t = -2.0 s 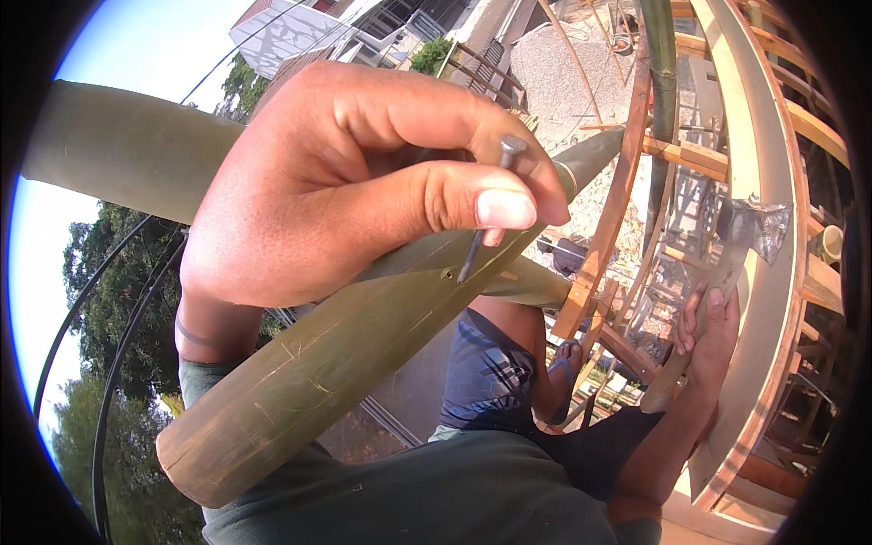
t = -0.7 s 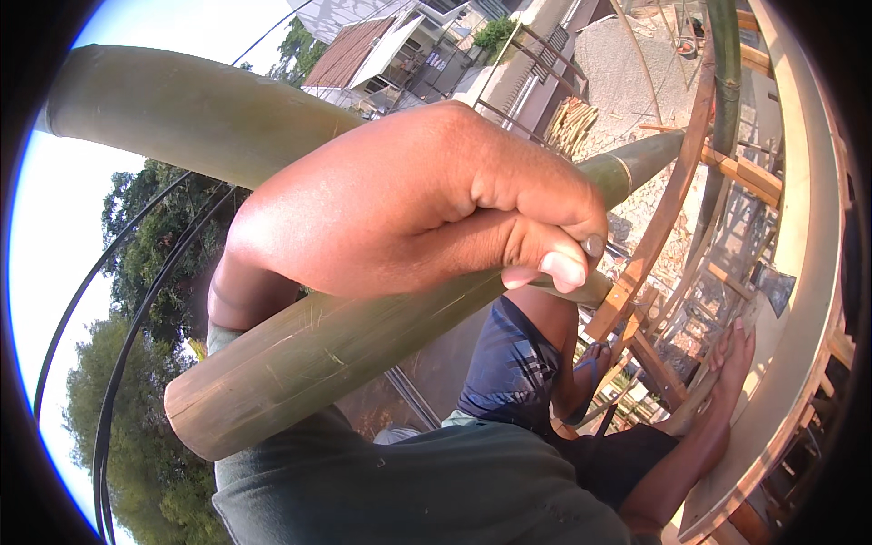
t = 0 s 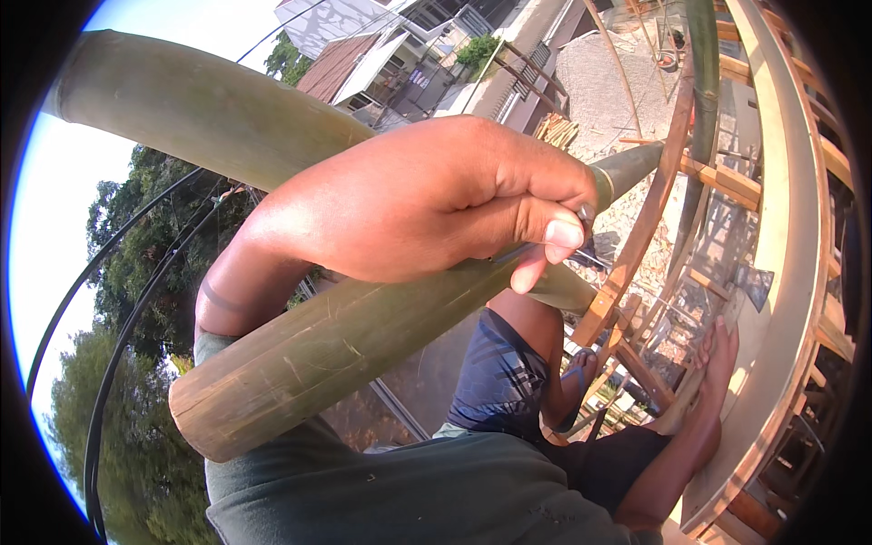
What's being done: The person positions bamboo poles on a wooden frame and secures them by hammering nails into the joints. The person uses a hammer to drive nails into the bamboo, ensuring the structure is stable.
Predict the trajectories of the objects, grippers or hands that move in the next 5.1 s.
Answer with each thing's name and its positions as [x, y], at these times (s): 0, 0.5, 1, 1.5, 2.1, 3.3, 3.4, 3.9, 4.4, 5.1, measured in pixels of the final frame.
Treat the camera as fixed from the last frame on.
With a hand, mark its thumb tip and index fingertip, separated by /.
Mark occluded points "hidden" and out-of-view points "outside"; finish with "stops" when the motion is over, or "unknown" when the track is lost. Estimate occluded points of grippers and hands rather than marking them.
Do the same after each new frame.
hatchet with wooden handle: [736, 311] [739, 309] [685, 341] [722, 389] [763, 407] [698, 366] [667, 343] [576, 306] [599, 308] [708, 437]
steel nail: [578, 218] [588, 284] [609, 298] [595, 297] [587, 266] [537, 281] [516, 270] stops
left hand: [582, 244]/[552, 260] [555, 279]/[559, 268] [536, 291]/[549, 283] [547, 291]/[544, 288] [543, 267]/[542, 272] [517, 280]/[524, 252] [351, 272]/[467, 225] [407, 416]/[290, 274] [389, 428]/[304, 304] [387, 431]/[303, 307]
right hand: [721, 316]/[717, 327] [722, 315]/[718, 322] [638, 391]/[649, 353] [641, 401]/[658, 356] [669, 413]/[687, 358] [619, 376]/[631, 346] [598, 369]/[617, 346] [544, 353]/[572, 318] [565, 362]/[589, 330] [619, 406]/[618, 363]

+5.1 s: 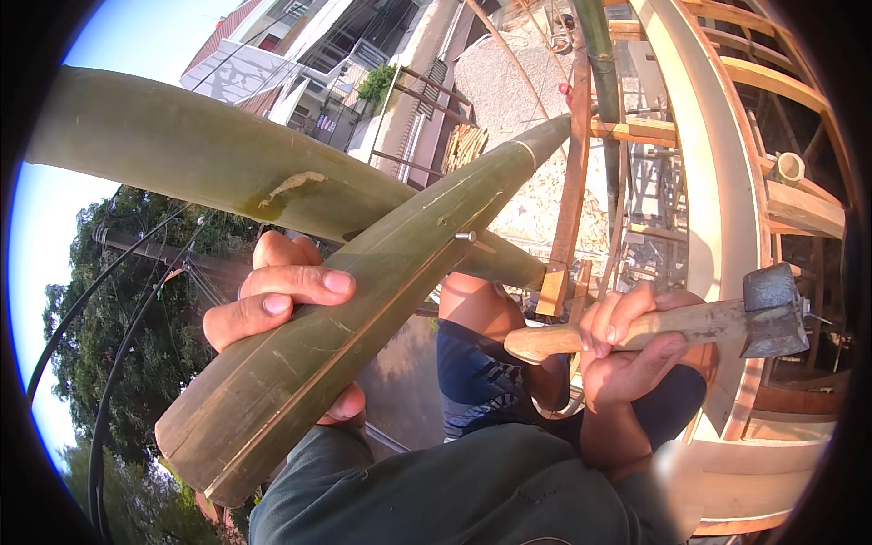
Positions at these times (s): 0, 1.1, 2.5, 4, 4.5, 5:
hatchet with wooden handle: [702, 324] [528, 242] [635, 277] [552, 87] [524, 313] [541, 297]
left hand: [387, 425]/[270, 310] [378, 428]/[264, 316] [394, 423]/[267, 304] [240, 111]/[259, 83] [248, 93]/[271, 54] [236, 123]/[258, 75]
right hand: [603, 334]/[586, 299] [525, 312]/[533, 277] [574, 316]/[569, 277] [483, 250]/[502, 146] [466, 247]/[495, 168] [474, 215]/[503, 161]

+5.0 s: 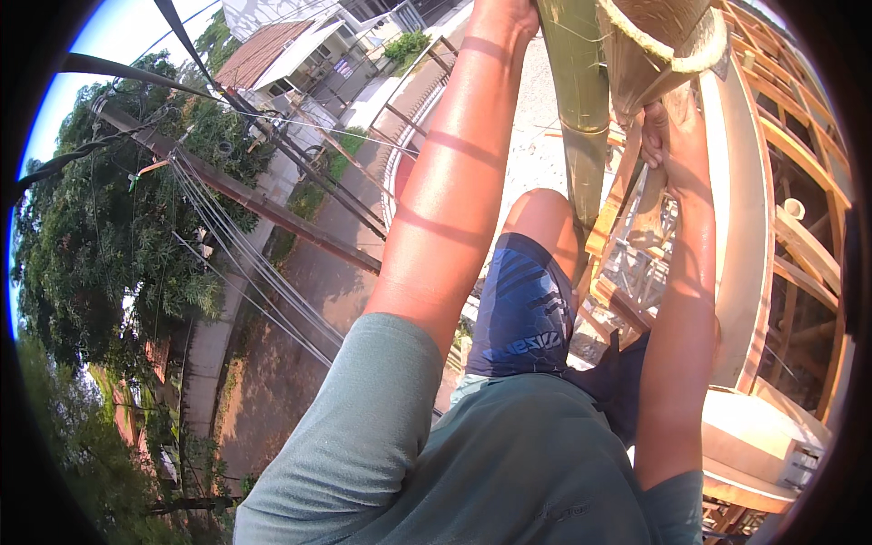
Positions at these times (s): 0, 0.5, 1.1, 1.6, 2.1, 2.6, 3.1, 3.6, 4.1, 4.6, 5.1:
hatchet with wooden handle: [653, 191] [701, 175] [685, 242] [685, 248] [701, 218] [766, 155] [752, 135] [738, 135] [725, 138] [730, 144] [740, 146]
steel nail: hidden outside [676, 101] [677, 89] [678, 79] [683, 91] [683, 92] [677, 97] [678, 94] [678, 98] [675, 101]
left hand: outside outside [670, 100]/[665, 95] [675, 92]/[667, 82] [674, 82]/[658, 73] [674, 89]/[658, 83] [671, 87]/[658, 85] [661, 89]/[658, 90] [664, 86]/[660, 90] [663, 89]/[663, 98] [663, 92]/[660, 97]
right hand: [647, 97]/[643, 87] [665, 179]/[662, 167] [661, 244]/[660, 245] [663, 249]/[662, 250] [694, 233]/[680, 225] [753, 169]/[725, 150] [773, 170]/[743, 149] [761, 172]/[735, 147] [742, 182]/[730, 155] [752, 183]/[727, 158] [754, 189]/[729, 162]

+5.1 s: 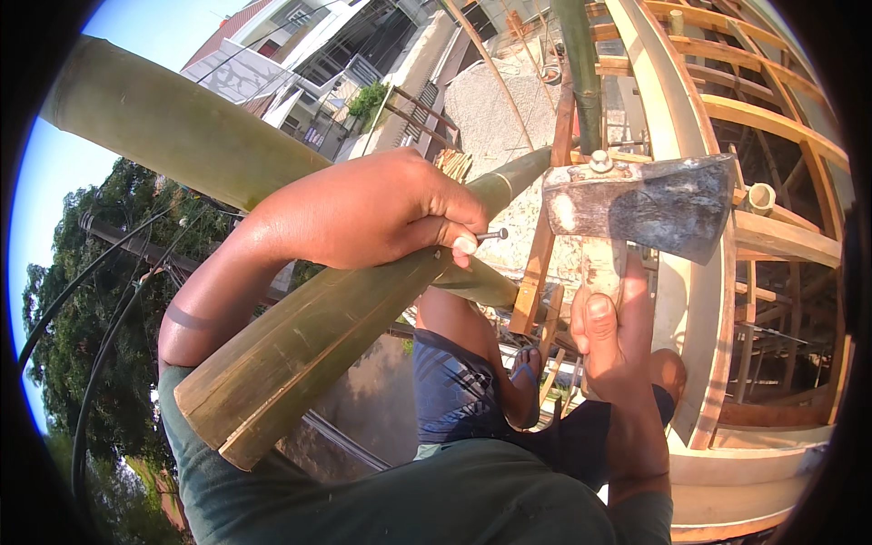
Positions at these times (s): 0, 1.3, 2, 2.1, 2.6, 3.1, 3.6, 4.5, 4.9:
hatchet with wooden handle: [620, 232] [726, 282] [730, 310] [704, 285] [661, 250] [639, 245] [648, 266] [640, 280] [616, 241]
steel nail: [486, 236] [491, 240] [495, 245] [497, 246] [492, 236] [504, 242] [507, 238] [512, 229] [513, 226]
left hand: [463, 237]/[464, 242] [471, 246]/[461, 250] [476, 257]/[460, 259] [475, 256]/[459, 257] [476, 253]/[464, 255] [508, 266]/[472, 284] [511, 261]/[468, 280] [530, 287]/[516, 236] [522, 248]/[480, 256]
right hand: [627, 306]/[613, 249] [629, 320]/[622, 252] [621, 323]/[616, 270] [626, 327]/[618, 272] [625, 305]/[615, 260] [605, 299]/[593, 261] [644, 328]/[627, 278] [610, 334]/[600, 295] [598, 295]/[588, 262]

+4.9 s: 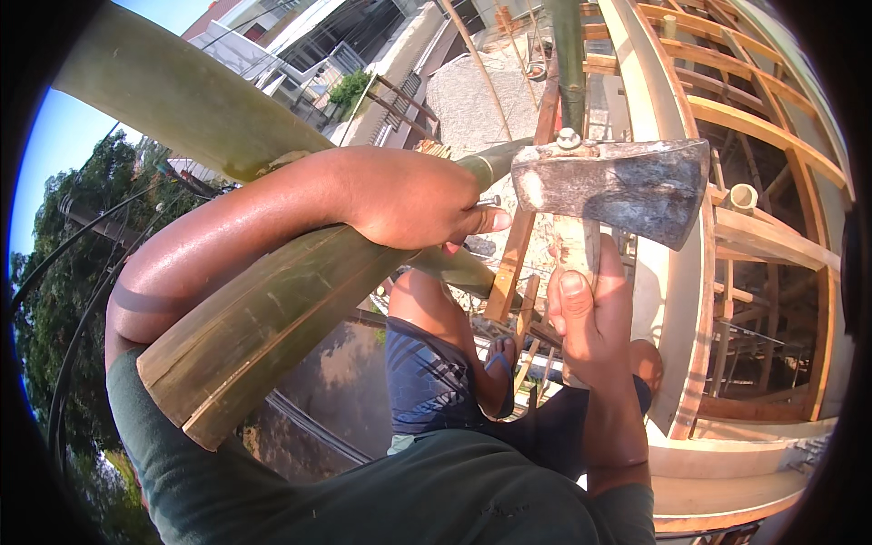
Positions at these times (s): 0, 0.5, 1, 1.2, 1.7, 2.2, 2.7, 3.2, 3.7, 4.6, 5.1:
hatchet with wooden handle: [593, 218] [621, 227] [596, 222] [604, 238] [573, 228] [644, 244] [706, 278] [586, 232] [596, 262] [601, 232] [598, 229]
left hand: [495, 224]/[452, 235] [476, 226]/[438, 245] [475, 216]/[428, 244] [477, 222]/[432, 251] [466, 231]/[430, 248] [477, 236]/[432, 245] [468, 237]/[434, 248] [473, 231]/[434, 249] [542, 237]/[578, 146] [578, 235]/[617, 188] [556, 221]/[611, 188]
right hand: [575, 272]/[564, 241] [589, 270]/[577, 238] [574, 278]/[571, 240] [574, 283]/[568, 240] [545, 279]/[537, 245] [610, 286]/[589, 244] [647, 297]/[610, 249] [561, 273]/[546, 249] [551, 288]/[550, 259] [548, 279]/[549, 268] [546, 279]/[546, 258]

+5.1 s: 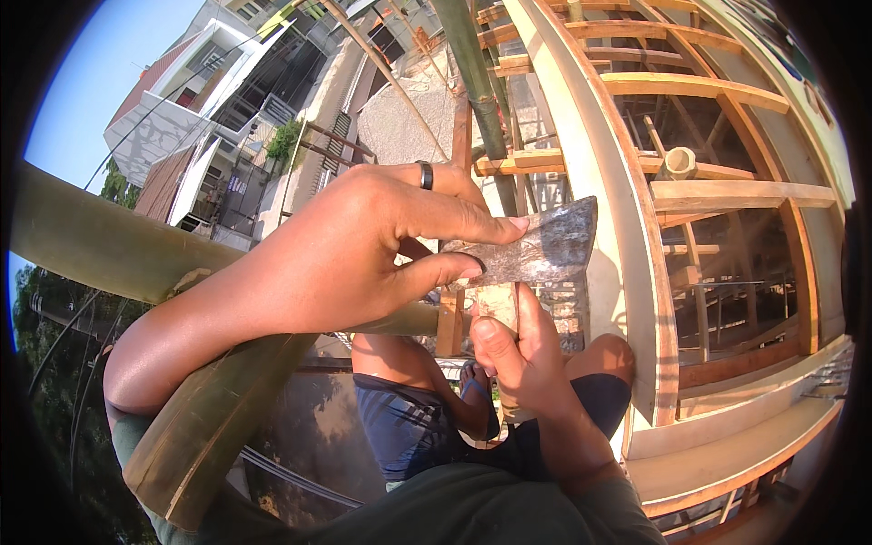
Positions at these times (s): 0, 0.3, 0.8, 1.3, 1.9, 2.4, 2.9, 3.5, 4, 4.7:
hatchet with wooden handle: [515, 266] [541, 262] [622, 277] [528, 268] [520, 282] [497, 280] [566, 263] [464, 275] [572, 268] [642, 287]
steel nail: hidden hidden [373, 287] [378, 286] [375, 284] [381, 283] [379, 288] [365, 286] [349, 292] [311, 305]
left hand: [457, 279]/[509, 231] [406, 252]/[407, 180] [381, 307]/[352, 313] [388, 308]/[348, 324] [387, 304]/[339, 326] [383, 308]/[338, 324] [378, 312]/[335, 327] [374, 309]/[346, 328] [371, 316]/[351, 297] [205, 216]/[258, 173]
right hand: [478, 321]/[478, 297] [499, 298]/[494, 279] [605, 309]/[563, 266] [500, 313]/[490, 263] [497, 322]/[488, 287] [584, 313]/[549, 265] [494, 309]/[480, 280] [582, 316]/[547, 272] [552, 285]/[545, 274] [616, 295]/[615, 294]

